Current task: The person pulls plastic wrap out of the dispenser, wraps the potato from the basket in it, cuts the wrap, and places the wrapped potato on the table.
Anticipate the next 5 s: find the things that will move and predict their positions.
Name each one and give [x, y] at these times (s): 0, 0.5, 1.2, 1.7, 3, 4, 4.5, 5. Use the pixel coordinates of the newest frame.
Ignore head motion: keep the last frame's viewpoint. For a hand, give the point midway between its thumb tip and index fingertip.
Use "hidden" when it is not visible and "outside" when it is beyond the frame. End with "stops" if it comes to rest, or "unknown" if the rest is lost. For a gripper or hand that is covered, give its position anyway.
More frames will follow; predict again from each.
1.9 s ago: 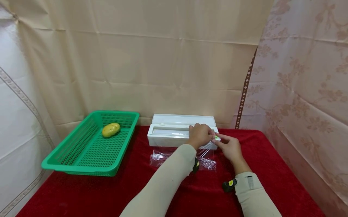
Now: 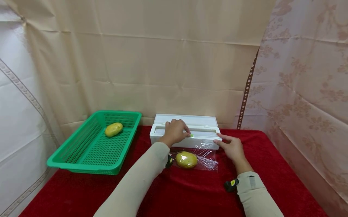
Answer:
small green slide cutter: [191, 136] [187, 135] [171, 134] [158, 133] hidden [153, 133] stops
left hand: [191, 135] [186, 136] [170, 134] [157, 133] [160, 137] [157, 153] [156, 153] [171, 155]
right hand: [217, 137] [217, 137] [217, 137] [217, 137] [217, 137] [220, 158] [219, 167] [211, 152]

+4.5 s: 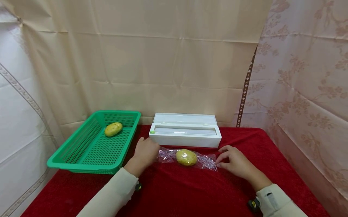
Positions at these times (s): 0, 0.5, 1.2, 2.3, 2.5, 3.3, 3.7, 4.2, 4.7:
yellow potato: [186, 157] [186, 157] [187, 159] [188, 171] stops
clear plastic wrap sheet: [186, 158] [187, 158] [187, 160] [188, 176] [187, 177] [188, 176] [187, 174] [187, 169] [187, 166]
left hand: [156, 152] [170, 154] [183, 164] [181, 174] [177, 174] [184, 178] [185, 181] [185, 178] [188, 177]
right hand: [218, 165] [210, 151] [194, 154] [195, 172] [195, 172] [192, 183] [192, 182] [196, 177] [193, 180]

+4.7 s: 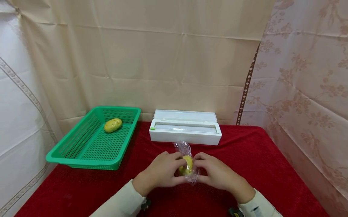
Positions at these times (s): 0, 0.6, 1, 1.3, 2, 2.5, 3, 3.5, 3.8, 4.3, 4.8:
left hand: [188, 174] [187, 166] [186, 166] [185, 163] [187, 165] [187, 165] [186, 168] [185, 168] [185, 171] [184, 170] [188, 170]
right hand: [193, 177] [193, 169] [196, 167] [193, 169] [190, 164] [190, 164] [191, 168] [191, 168] [194, 169] [193, 169] [196, 165]

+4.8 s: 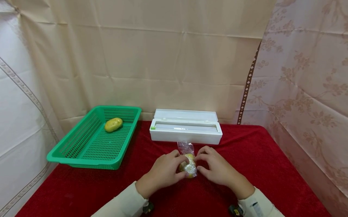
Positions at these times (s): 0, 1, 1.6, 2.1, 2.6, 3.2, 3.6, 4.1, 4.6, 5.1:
yellow potato: [188, 165] [186, 169] [184, 167] [183, 168] [182, 167] [184, 168] [184, 169] stops
clear plastic wrap sheet: [188, 162] [194, 174] [190, 178] [187, 178] [186, 176] [187, 172] [187, 170] stops
left hand: [189, 169] [181, 166] [181, 172] [180, 173] [182, 171] [185, 173] [188, 174] [188, 170] [186, 166] [186, 161]
right hand: [196, 165] [198, 165] [195, 176] [193, 176] [189, 173] [189, 171] [191, 172] [188, 168] [192, 164] [189, 167]

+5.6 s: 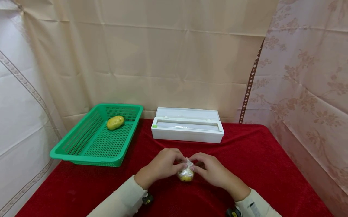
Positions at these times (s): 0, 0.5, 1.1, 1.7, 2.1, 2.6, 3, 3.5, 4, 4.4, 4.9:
yellow potato: [185, 171] [186, 171] [186, 170] [191, 164] [191, 160] [194, 153] [195, 150] [199, 143] [216, 135] [230, 130] [240, 130]
clear plastic wrap sheet: [186, 169] [186, 170] [186, 169] [191, 163] [191, 160] [194, 153] [195, 150] [199, 143] [216, 135] [230, 130] [241, 130]
left hand: [188, 165] [186, 171] [188, 170] [189, 153] [189, 148] [192, 152] [191, 151] [196, 146] [212, 137] [224, 131] [232, 137]
right hand: [189, 165] [189, 164] [187, 168] [194, 153] [194, 153] [195, 148] [197, 148] [204, 144] [221, 136] [235, 131] [247, 131]

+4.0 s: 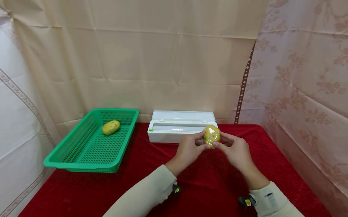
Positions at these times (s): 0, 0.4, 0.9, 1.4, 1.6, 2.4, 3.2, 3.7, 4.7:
yellow potato: [212, 136] [226, 131] [236, 130] [235, 140] stops
clear plastic wrap sheet: [212, 136] [226, 131] [236, 130] [236, 140] stops
left hand: [208, 139] [220, 132] [227, 137] [231, 146] [230, 147] [220, 146] [163, 125] [160, 128] [159, 129]
right hand: [217, 137] [231, 131] [242, 131] [241, 141] [240, 142] [242, 140] [235, 130] [210, 130] [208, 131]

